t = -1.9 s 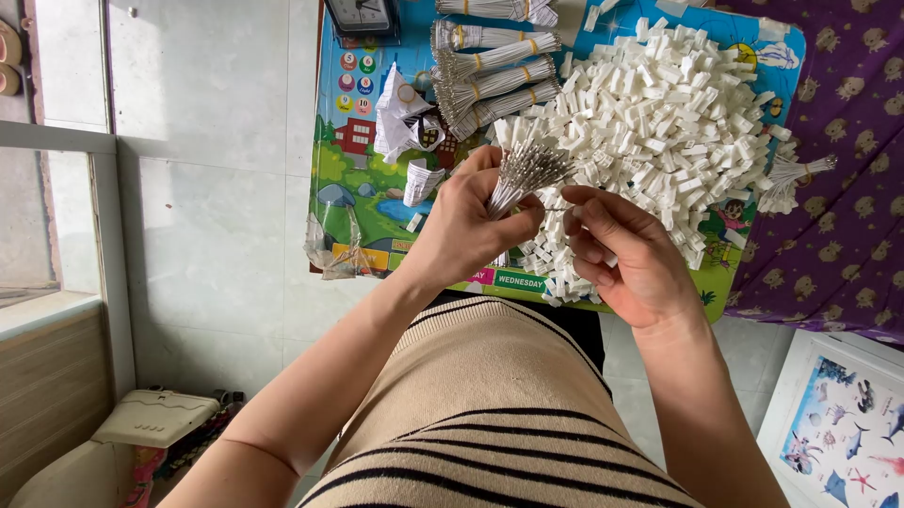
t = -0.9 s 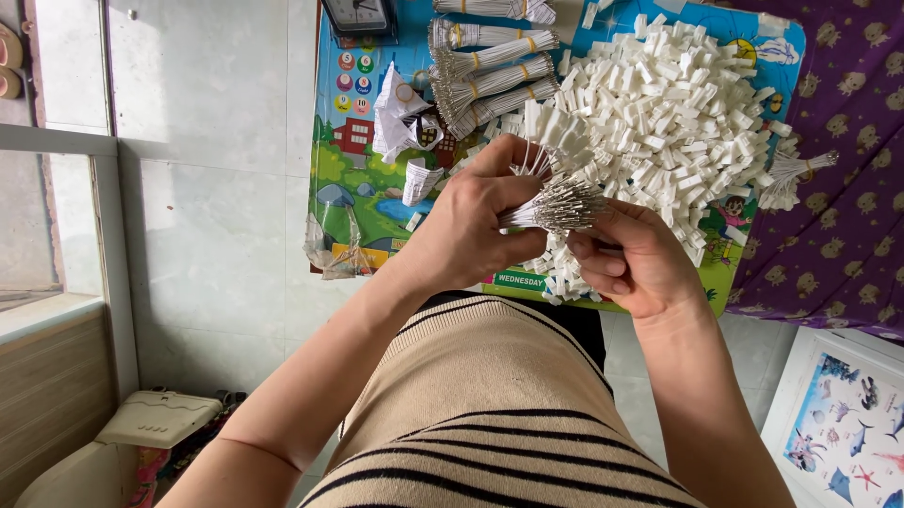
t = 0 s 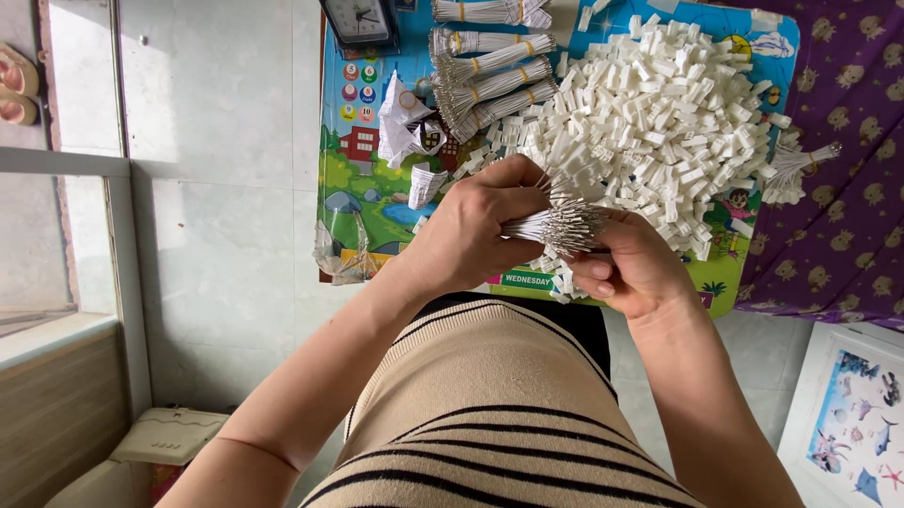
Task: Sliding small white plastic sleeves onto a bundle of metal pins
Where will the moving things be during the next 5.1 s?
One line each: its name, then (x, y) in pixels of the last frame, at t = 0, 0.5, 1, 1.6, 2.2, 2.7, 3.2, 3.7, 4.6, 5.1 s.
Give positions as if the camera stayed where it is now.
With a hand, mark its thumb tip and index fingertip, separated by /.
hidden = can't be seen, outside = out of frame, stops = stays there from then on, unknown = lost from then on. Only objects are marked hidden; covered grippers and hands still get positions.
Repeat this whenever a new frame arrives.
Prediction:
bundle of white wires with metal pins: (554, 224) (537, 184) (532, 180) (557, 190) (578, 201) (546, 165) (548, 163) (572, 176) (564, 172) (487, 158)
left hand: (540, 235)/(547, 220) (552, 212)/(540, 227) (564, 215)/(544, 222) (582, 224)/(544, 229) (603, 237)/(564, 241) (584, 194)/(556, 210) (593, 205)/(577, 208) (601, 215)/(575, 225) (602, 192)/(591, 213) (536, 172)/(530, 187)
right hand: (576, 225)/(569, 236) (606, 208)/(583, 233) (607, 233)/(594, 207) (621, 208)/(604, 201) (606, 222)/(595, 213) (667, 208)/(654, 169) (638, 213)/(613, 180) (636, 203)/(609, 198) (637, 195)/(612, 197) (535, 302)/(541, 234)

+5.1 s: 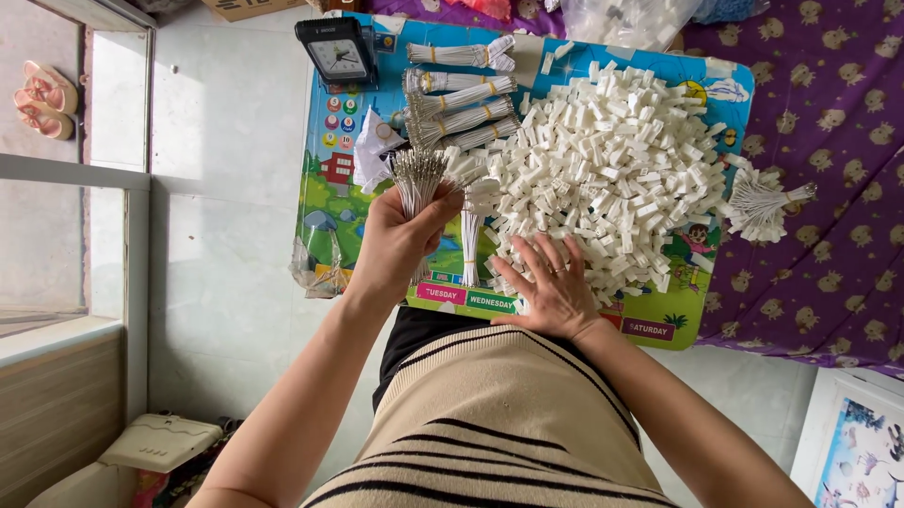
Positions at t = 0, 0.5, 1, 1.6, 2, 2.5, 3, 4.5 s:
bundle of white wires with metal pins: (417, 181) (429, 193) (440, 198) (469, 189) (472, 186) (481, 192) (485, 203) (502, 205)
handful of white plastic sleeves: hidden (534, 255) (551, 233) (575, 201) (574, 234) (580, 250) (586, 253) (582, 259)
left hand: (461, 195)/(457, 208) (470, 211)/(465, 219) (472, 219)/(464, 232) (492, 219)/(488, 229) (498, 212)/(483, 232) (508, 220)/(490, 237) (508, 227)/(492, 240) (526, 226)/(520, 215)
right hand: (489, 321)/(492, 255) (487, 287)/(504, 265) (515, 206)/(522, 222) (576, 177)/(559, 159) (566, 195)/(547, 185) (556, 217)/(556, 198) (566, 213)/(550, 203) (568, 208)/(550, 208)

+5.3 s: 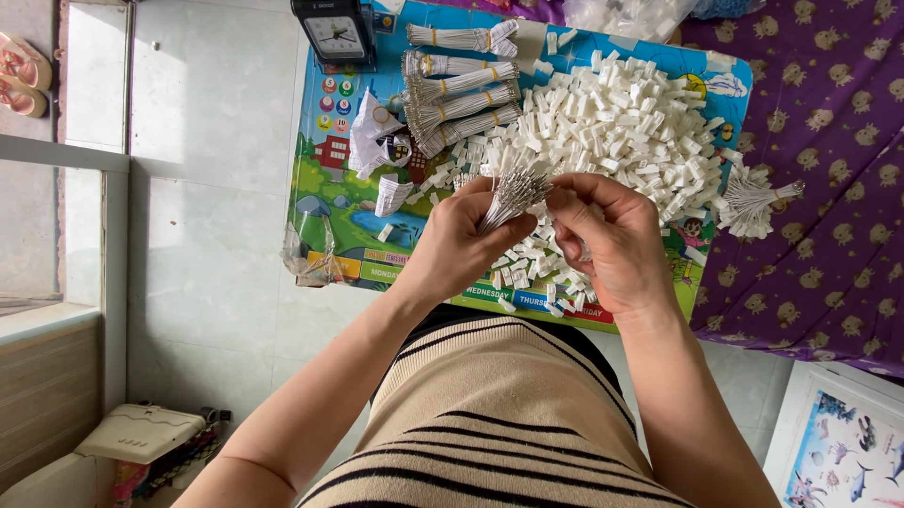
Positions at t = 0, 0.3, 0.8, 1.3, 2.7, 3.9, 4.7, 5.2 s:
bundle of white wires with metal pins: (513, 196) (499, 186) (487, 182) (483, 175) (483, 169) (522, 185) (489, 171) (492, 176)
handful of white plastic sleeves: (583, 247) (586, 249) (600, 250) (598, 248) (597, 233) (577, 245) stops
left hand: (531, 222)/(510, 243) (529, 214)/(517, 231) (517, 209)/(502, 227) (509, 207)/(500, 224) (521, 195)/(509, 207) (537, 212)/(527, 218) (526, 208)/(521, 207) (521, 211)/(514, 220)
right hand: (552, 197)/(546, 193) (560, 198)/(553, 195) (574, 209)/(561, 190) (570, 213)/(561, 192) (596, 202)/(574, 179) (565, 195)/(544, 212) (573, 207)/(555, 185) (566, 206)/(546, 186)

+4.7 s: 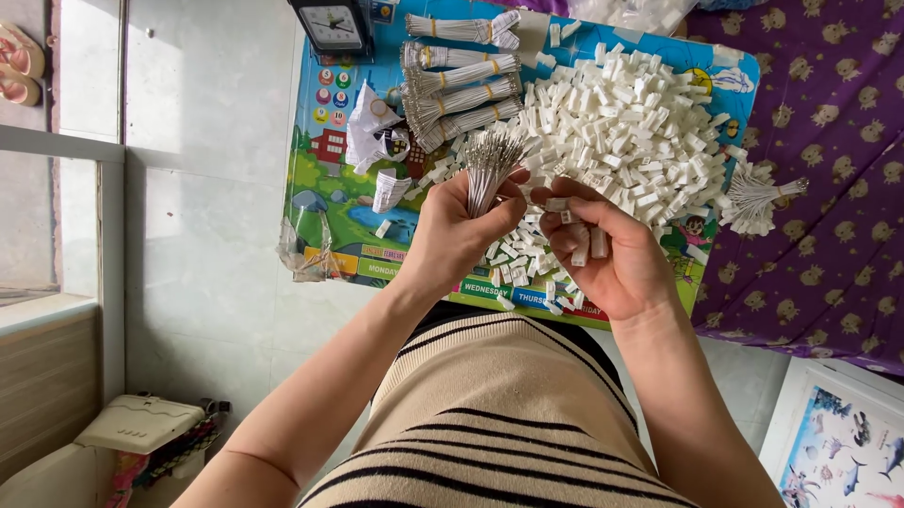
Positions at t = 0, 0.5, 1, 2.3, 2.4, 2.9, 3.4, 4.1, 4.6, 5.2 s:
left hand: (527, 208)/(521, 207) (522, 212)/(514, 221) (518, 213)/(517, 218) (511, 208)/(505, 211) (518, 215)/(512, 216) (522, 213)/(508, 229) (517, 211)/(500, 234) (518, 206)/(503, 227) (523, 207)/(515, 230) (522, 199)/(515, 210)
right hand: (574, 206)/(557, 183) (568, 205)/(547, 184) (558, 221)/(545, 202) (588, 191)/(568, 195) (579, 191)/(556, 179) (575, 204)/(551, 198) (551, 211)/(534, 198) (558, 209)/(546, 195) (550, 211)/(539, 197) (593, 208)/(575, 182)

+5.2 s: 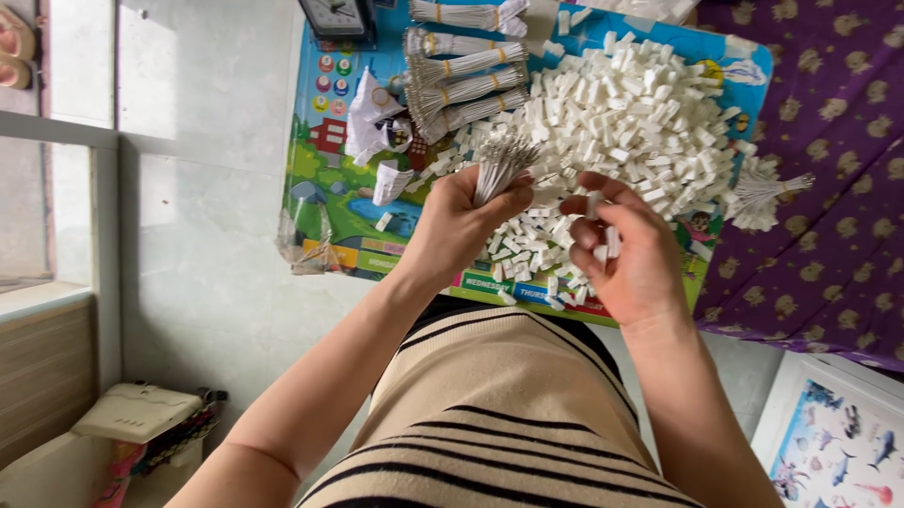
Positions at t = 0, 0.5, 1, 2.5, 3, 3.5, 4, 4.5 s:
bundle of white wires with metal pins: (501, 167) (514, 182) (505, 176) (517, 186) (516, 182) (520, 177) (527, 184) (527, 193)
handful of white plastic sleeves: (606, 243) (605, 249) (611, 246) hidden hidden hidden (570, 209) (581, 217)
left hand: (531, 196)/(523, 207) (545, 213)/(537, 225) (532, 209)/(510, 231) (542, 209)/(526, 225) (550, 206)/(538, 221) (540, 201)/(531, 216) (546, 207)/(525, 221) (547, 220)/(509, 238)
right hand: (603, 205)/(584, 179) (594, 191)/(571, 179) (590, 200)/(576, 179) (572, 206)/(562, 186) (571, 202)/(567, 192) (588, 210)/(584, 198) (585, 215)/(570, 188) (601, 207)/(588, 198)

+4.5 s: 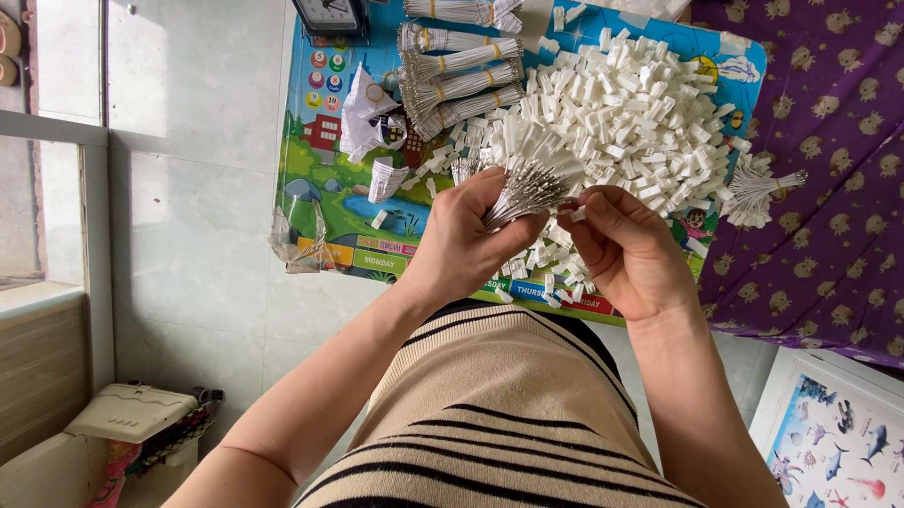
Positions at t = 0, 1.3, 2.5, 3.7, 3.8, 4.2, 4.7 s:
bundle of white wires with metal pins: (524, 190) (519, 174) (511, 177) (515, 176) (520, 176) (527, 180) (506, 160)
left hand: (545, 218)/(507, 236) (539, 205)/(533, 217) (543, 222)/(515, 243) (545, 212)/(534, 229) (548, 210)/(538, 227) (547, 215)/(526, 238) (528, 179)/(515, 202)
right hand: (598, 204)/(585, 196) (584, 195)/(579, 195) (557, 220)/(560, 206) (554, 212)/(558, 192) (555, 222)/(558, 197) (556, 223)/(557, 204) (560, 227)/(559, 209)

